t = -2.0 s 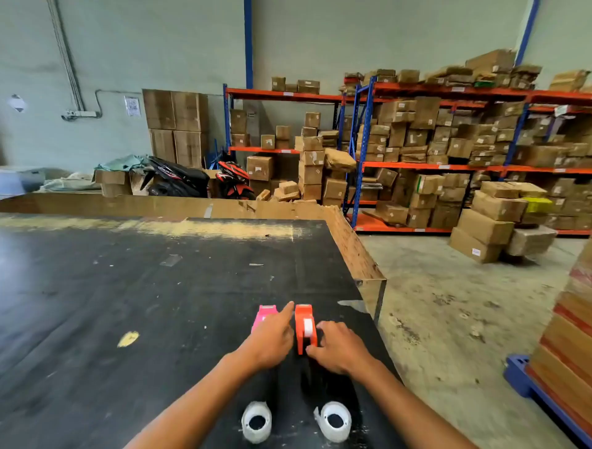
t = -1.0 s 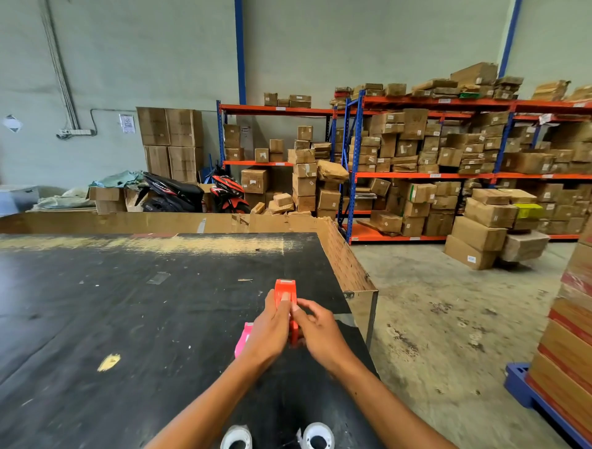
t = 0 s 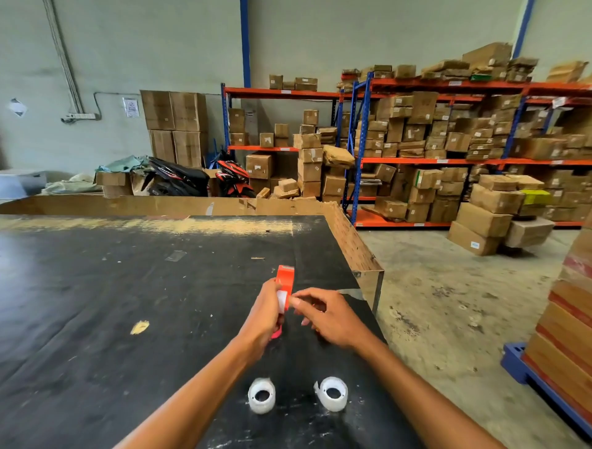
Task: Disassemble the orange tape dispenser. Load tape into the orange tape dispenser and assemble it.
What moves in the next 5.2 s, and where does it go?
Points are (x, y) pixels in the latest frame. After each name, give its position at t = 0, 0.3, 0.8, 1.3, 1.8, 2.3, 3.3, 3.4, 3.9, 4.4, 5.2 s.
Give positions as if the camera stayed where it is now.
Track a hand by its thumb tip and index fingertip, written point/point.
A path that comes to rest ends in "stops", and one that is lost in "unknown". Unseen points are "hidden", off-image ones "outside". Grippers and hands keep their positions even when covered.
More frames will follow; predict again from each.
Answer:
orange tape dispenser body: (283, 289) (299, 310) (302, 351) (297, 338) (289, 319) (287, 310) (280, 314) (280, 313) (292, 307) (289, 300) (308, 305)
orange dispenser side cover: (320, 312) (321, 315) (323, 320) (323, 320) (323, 320) (323, 320) (315, 311) (310, 303) (310, 306) (303, 309) (321, 313)
white empty tape core: (281, 301) (295, 324) (376, 392) (377, 399) stops
clear tape roll: (332, 393) (332, 393) (332, 393) (330, 362) (303, 319) (300, 307) (288, 321) (289, 319) (299, 313) (292, 306) (314, 313)
left hand: (279, 283)/(287, 301) (293, 303)/(303, 329) (298, 333)/(311, 347) (297, 326)/(306, 331) (288, 310)/(298, 314) (284, 299)/(295, 307) (281, 308)/(288, 310) (280, 307)/(288, 310) (289, 303)/(299, 306) (285, 293)/(292, 286) (309, 296)/(307, 278)
right hand: (292, 300)/(287, 303) (296, 337)/(294, 318) (368, 397)/(374, 387) (324, 375)/(329, 363) (301, 328)/(300, 315) (300, 319)/(298, 300) (308, 317)/(315, 306) (305, 305)/(306, 295) (305, 309)/(304, 294) (300, 302)/(288, 299) (310, 293)/(311, 292)

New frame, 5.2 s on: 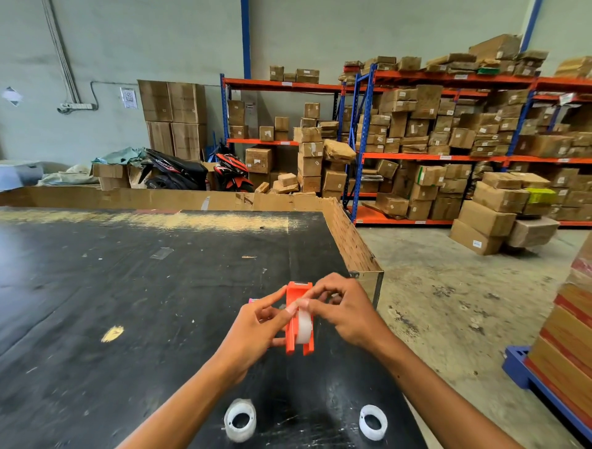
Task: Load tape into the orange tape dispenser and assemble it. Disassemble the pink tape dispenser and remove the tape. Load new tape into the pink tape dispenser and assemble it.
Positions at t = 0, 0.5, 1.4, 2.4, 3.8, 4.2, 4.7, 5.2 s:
clear tape roll: (302, 325) (298, 339) (309, 317) hidden (308, 318) stops
clear tape roll: (240, 420) (240, 420) (240, 420) (240, 420) (240, 420) (240, 420) (239, 419) (202, 367)
white empty tape core: (255, 318) (255, 318) (255, 318) (255, 318) (246, 331) (289, 386) (309, 418) (309, 418)
small clear plastic spindle: hidden hidden hidden hidden (243, 332) (246, 350) (204, 367) (191, 368)
left hand: (297, 306)/(296, 284) (294, 319)/(297, 290) (306, 315)/(318, 317) (258, 337)/(250, 313) (248, 323)/(256, 336) (242, 347)/(251, 347) (204, 361)/(207, 362) (190, 367)/(196, 360)
right hand: (298, 302)/(300, 301) (301, 287)/(305, 290) (317, 304)/(309, 308) (266, 315)/(259, 305) (245, 339)/(247, 312) (287, 392)/(284, 361) (208, 418)/(245, 390) (193, 382)/(221, 324)

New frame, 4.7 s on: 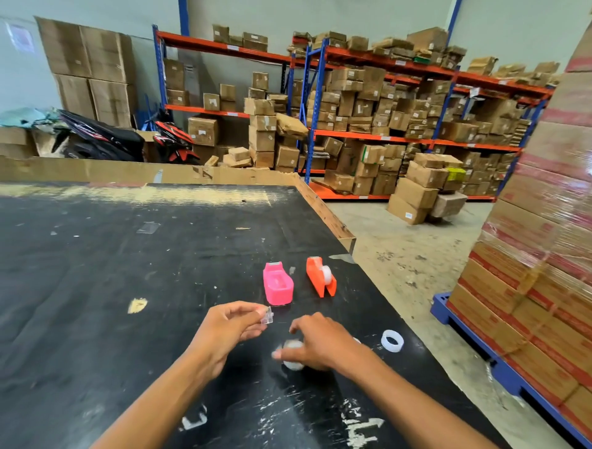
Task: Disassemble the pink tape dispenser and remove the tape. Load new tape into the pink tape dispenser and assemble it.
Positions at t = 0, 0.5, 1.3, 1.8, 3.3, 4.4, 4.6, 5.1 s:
clear tape roll: (293, 355) (269, 314) (291, 285) (288, 274) (282, 275) stops
small clear plastic spindle: (266, 316) (262, 316) (296, 284) hidden hidden hidden hidden hidden
left hand: (265, 311)/(268, 311) (262, 314)/(267, 308) (288, 287)/(308, 279) (285, 276)/(309, 269) (276, 281)/(282, 270) (278, 282)/(277, 266) (278, 283)/(277, 264) (302, 287)/(296, 267)
right hand: (274, 355)/(291, 334) (269, 325)/(276, 279) (292, 291)/(287, 278) (284, 275)/(282, 278) (274, 260)/(279, 263) (272, 253)/(279, 258) (287, 237)/(293, 243) (336, 264)/(335, 264)

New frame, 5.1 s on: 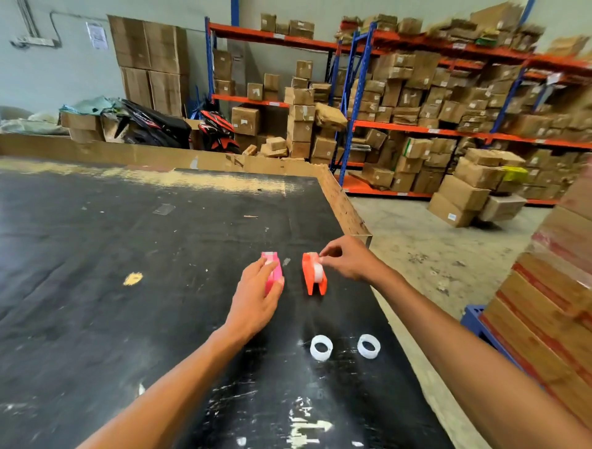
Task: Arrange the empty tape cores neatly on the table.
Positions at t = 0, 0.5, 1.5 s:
white empty tape core: (368, 346) (364, 348) (231, 282)
white empty tape core: (321, 348) (320, 349) (206, 287)
left hand: (279, 280)/(278, 259) (332, 360)/(332, 338) (213, 287)/(208, 272)
right hand: (319, 260)/(320, 260) (355, 356)/(353, 332) (228, 283)/(226, 275)

